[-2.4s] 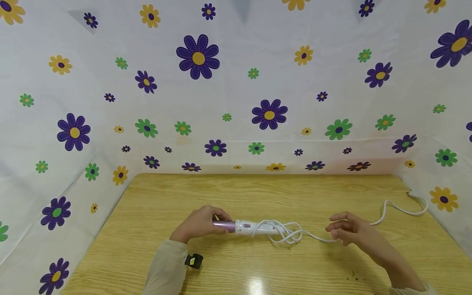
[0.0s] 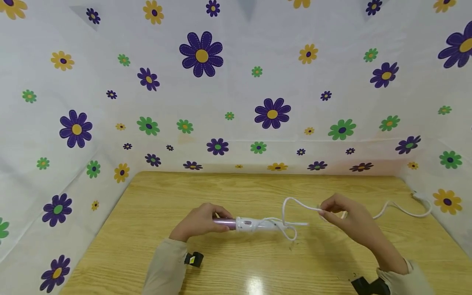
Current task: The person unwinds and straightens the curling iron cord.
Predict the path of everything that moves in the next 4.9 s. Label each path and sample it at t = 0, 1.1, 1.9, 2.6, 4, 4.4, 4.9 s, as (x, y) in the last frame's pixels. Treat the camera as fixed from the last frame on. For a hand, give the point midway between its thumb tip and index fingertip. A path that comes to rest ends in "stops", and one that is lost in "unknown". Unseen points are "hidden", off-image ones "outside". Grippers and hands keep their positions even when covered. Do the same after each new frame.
white and purple curling iron with cord: (246, 224) (244, 219) (244, 221) (243, 222) (239, 211) (242, 222) (238, 222)
left hand: (232, 222) (231, 218) (231, 220) (230, 220) (226, 213) (229, 221) (226, 221)
right hand: (319, 210) (332, 254) (295, 224) (282, 225) (311, 244) (304, 221) (327, 209)

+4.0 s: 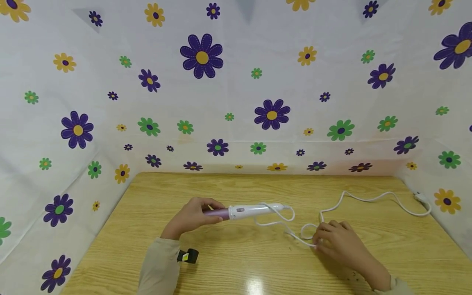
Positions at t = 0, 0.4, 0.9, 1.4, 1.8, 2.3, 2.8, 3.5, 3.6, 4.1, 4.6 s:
white and purple curling iron with cord: (239, 211) (242, 222) (238, 222) (232, 218) (220, 215) (205, 219) (206, 219) (205, 219) (206, 219) (207, 212) (207, 212)
left hand: (226, 213) (229, 221) (226, 221) (221, 217) (212, 216) (197, 217) (211, 210) (262, 229) (264, 230) (257, 223) (239, 215)
right hand: (311, 244) (303, 221) (326, 208) (349, 240) (352, 257) (354, 261) (345, 246) (307, 220) (308, 222) (335, 241) (357, 248)

